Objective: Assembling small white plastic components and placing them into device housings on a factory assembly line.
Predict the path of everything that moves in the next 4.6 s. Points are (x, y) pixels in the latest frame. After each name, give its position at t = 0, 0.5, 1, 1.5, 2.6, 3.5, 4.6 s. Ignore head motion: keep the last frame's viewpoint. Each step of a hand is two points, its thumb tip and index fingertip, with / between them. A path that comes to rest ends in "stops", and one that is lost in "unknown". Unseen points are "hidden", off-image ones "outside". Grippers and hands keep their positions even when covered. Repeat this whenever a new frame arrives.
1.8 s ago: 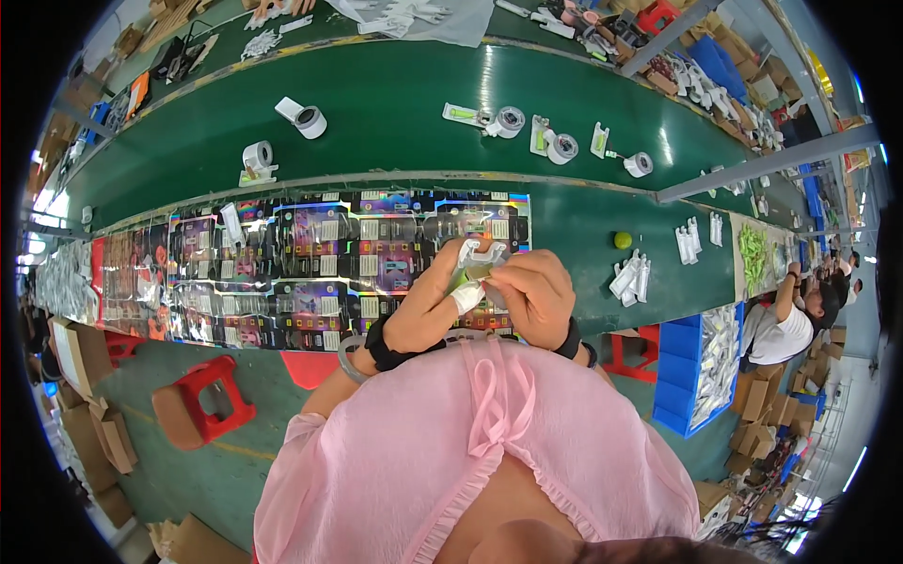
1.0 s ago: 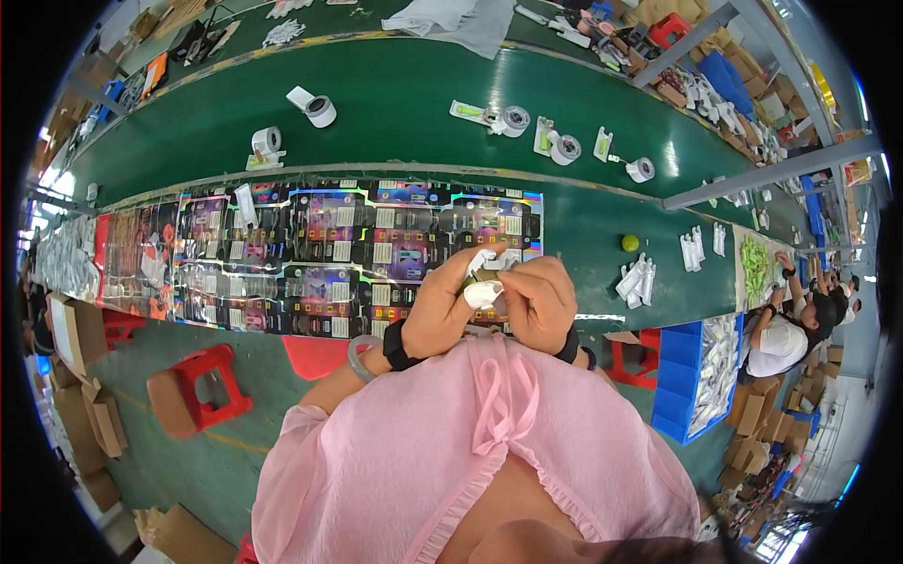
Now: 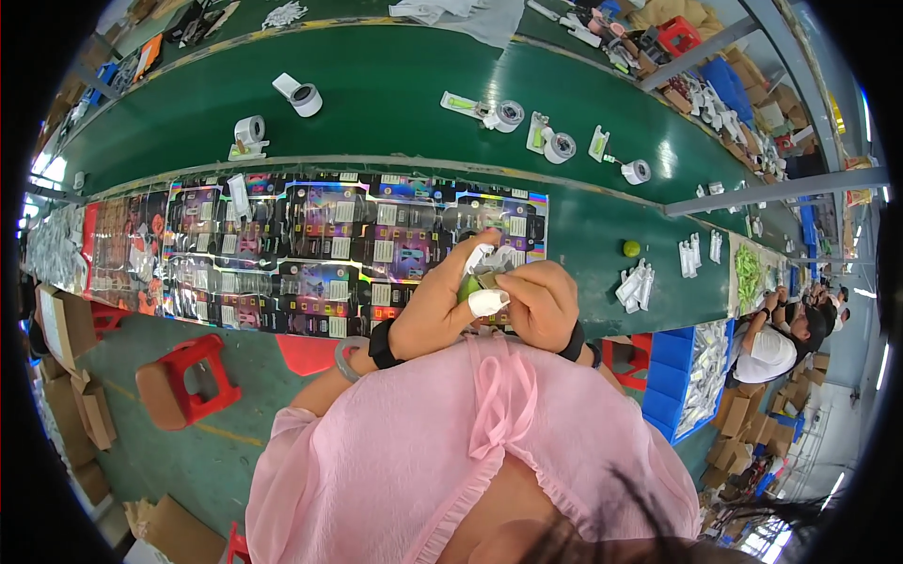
white mini fan assembly with green battery: (484, 272) (487, 284) (480, 283) (478, 283) (455, 270) (279, 96) (279, 96)
white mini fan assembly with green battery: (248, 137) (248, 137) (248, 137) (248, 137) (248, 137) (209, 142) (339, 318)
left hand: (499, 295)/(493, 245) (502, 306)/(496, 243) (498, 304)/(488, 235) (495, 298)/(491, 240) (466, 264)/(480, 240) (211, 154)/(194, 160) (414, 273)/(424, 289)
right hand: (502, 287)/(499, 278) (504, 294)/(499, 283) (500, 292)/(499, 283) (498, 290)/(497, 281) (477, 277)/(482, 262) (442, 273)/(445, 266) (449, 275)/(441, 269)

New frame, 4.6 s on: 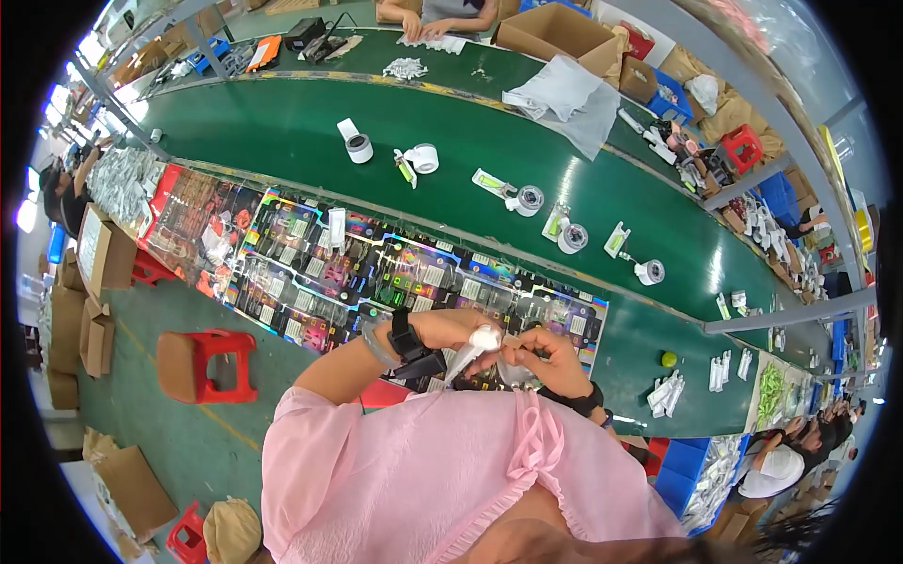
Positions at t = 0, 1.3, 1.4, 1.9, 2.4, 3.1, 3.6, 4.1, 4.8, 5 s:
white mini fan assembly with green battery: (480, 360) (559, 381) (560, 375) (482, 327) (449, 299) (464, 299) (459, 298) (451, 293) (427, 282) (401, 237)
left hand: (497, 344)/(497, 360) (520, 349)/(530, 336) (526, 346)/(533, 330) (476, 348)/(492, 301) (457, 333)/(478, 288) (459, 333)/(480, 292) (467, 314)/(480, 282) (460, 311)/(472, 283) (424, 292)/(436, 270) (400, 226)/(403, 210)
right hand: (519, 353)/(513, 347) (565, 360)/(571, 352) (564, 356)/(570, 348) (495, 347)/(502, 339) (470, 324)/(475, 316) (477, 318)/(483, 310) (472, 319)/(478, 313) (472, 314)/(472, 306) (470, 312)/(471, 304) (466, 316)/(466, 309)

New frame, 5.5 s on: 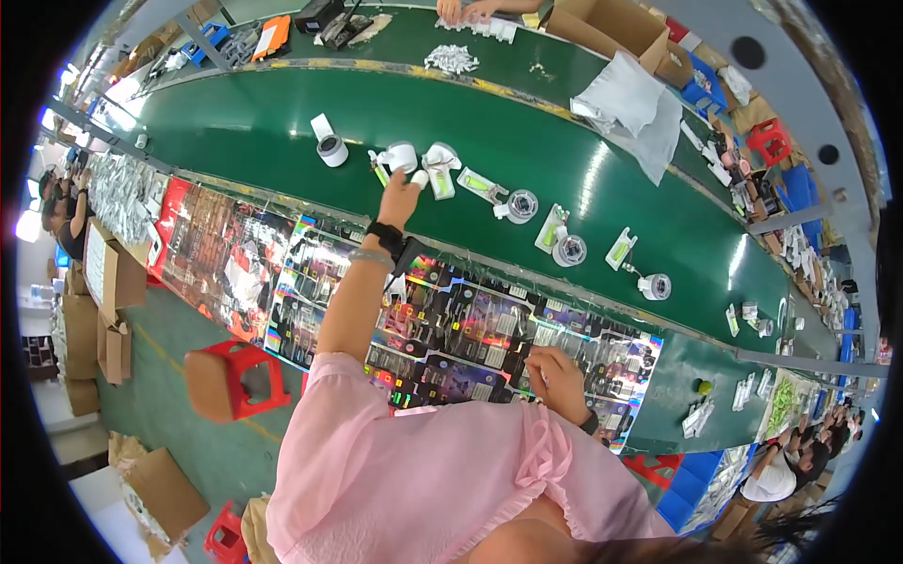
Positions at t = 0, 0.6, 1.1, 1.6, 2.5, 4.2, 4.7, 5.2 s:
white mini fan assembly with green battery: (440, 168) (440, 168) (440, 168) (440, 168) (465, 189) (412, 179) stops
white mini fan assembly with green battery: (502, 199) (502, 199) (502, 199) (501, 192) (510, 273) (522, 242) (573, 387) (549, 404)
white plastic handle cover: (398, 285) (413, 271) (528, 375) (621, 384) hidden (646, 385) stops
left hand: (416, 185)/(411, 177) (408, 272)/(401, 263) (513, 368)/(523, 349) (504, 223)/(501, 175) (485, 234)/(474, 195) (471, 265)/(465, 223) (546, 375)/(555, 332) (530, 375)/(537, 361)
right hand: (531, 369)/(531, 361) (512, 378)/(514, 375) (533, 369)/(544, 343) (629, 389)/(632, 385) (535, 350)/(549, 315) (530, 258)/(537, 238) (607, 378)/(581, 366) (577, 411)/(558, 398)

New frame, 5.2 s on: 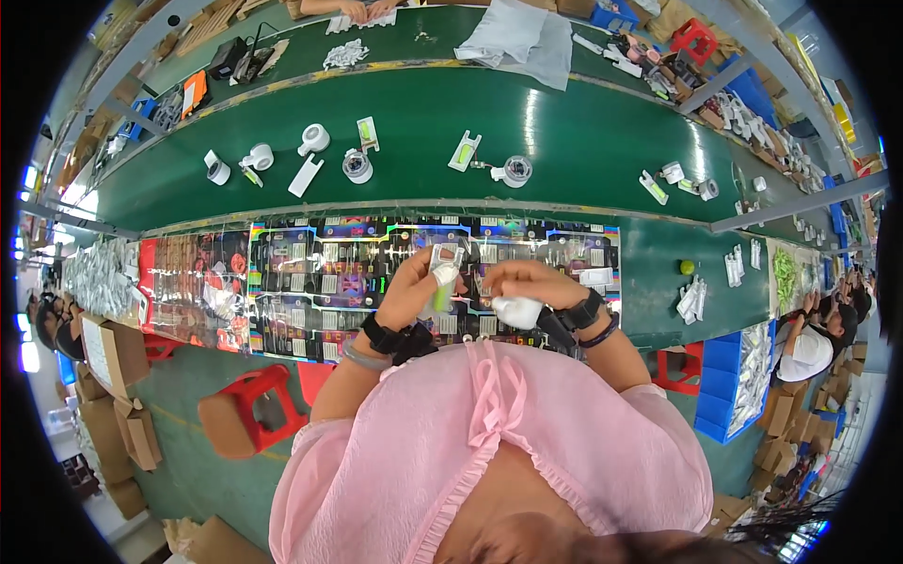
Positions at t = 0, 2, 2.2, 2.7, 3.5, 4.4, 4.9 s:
white mini fan assembly with green battery: (477, 289) (499, 271) (508, 265) (530, 257) (557, 257) (578, 252) (587, 259)
left hand: (448, 269)/(453, 258) (504, 274)/(505, 242) (514, 275)/(510, 237) (526, 283)/(529, 243) (549, 284)/(552, 249) (565, 280)/(574, 249) (584, 281)/(582, 242)
right hand: (507, 285)/(488, 284) (523, 269)/(528, 260) (529, 270)/(534, 259) (536, 276)/(541, 263) (559, 274)/(564, 262) (574, 271)/(582, 259) (579, 273)/(590, 262)

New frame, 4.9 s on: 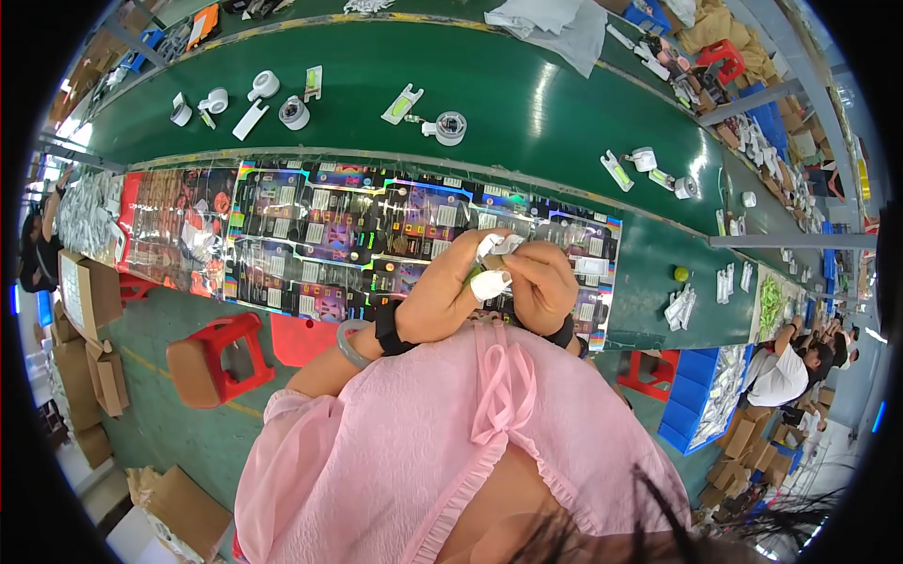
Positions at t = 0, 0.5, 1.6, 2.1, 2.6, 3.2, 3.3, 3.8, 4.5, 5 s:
white mini fan assembly with green battery: (492, 258) (497, 266) (503, 117) (474, 98) stops
white mini fan assembly with green battery: (427, 120) (427, 120) (427, 120) (400, 113) (403, 108) (518, 203) (525, 216) (578, 238) (585, 241) (604, 242)
left hand: (497, 279)/(506, 233) (497, 271)/(507, 243) (504, 130)/(497, 125) (383, 117)/(370, 104) (391, 115)/(379, 105) (488, 210)/(497, 187) (492, 220)/(504, 191) (523, 213)/(527, 215) (545, 250)/(547, 216) (562, 232)/(561, 229)
right hand: (499, 267)/(510, 258) (501, 271)/(509, 264) (512, 231)/(514, 216) (489, 244)/(488, 234) (482, 255)/(482, 246) (495, 225)/(491, 214) (502, 236)/(494, 229) (567, 231)/(572, 212) (567, 250)/(579, 238) (586, 249)/(599, 247)

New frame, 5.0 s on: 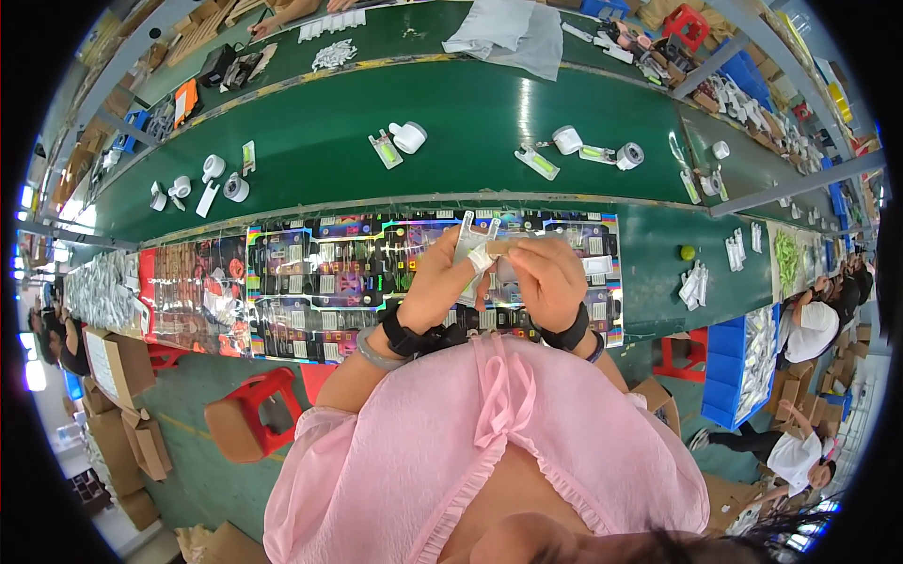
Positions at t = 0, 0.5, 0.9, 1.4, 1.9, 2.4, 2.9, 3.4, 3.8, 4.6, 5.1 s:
white mini fan assembly with green battery: (477, 254) (483, 253) (498, 264) (511, 266) (501, 247) (502, 248) (511, 252) (513, 252) (515, 249) (513, 244) (462, 209)
left hand: (485, 246)/(490, 242) (496, 264)/(498, 232) (512, 278)/(515, 243) (507, 272)/(529, 232) (515, 253)/(520, 231) (517, 260)/(514, 222) (524, 270)/(526, 231) (525, 272)/(528, 237) (529, 258)/(532, 231) (519, 242)/(516, 237) (468, 179)/(474, 181)
right hand: (511, 257)/(516, 253) (516, 254)/(527, 248) (534, 240)/(538, 235) (537, 238)/(541, 233) (545, 238)/(548, 234) (539, 249)/(543, 240) (538, 257)/(542, 247) (539, 254)/(543, 245) (539, 254)/(543, 245) (531, 249)/(534, 251) (523, 189)/(522, 164)

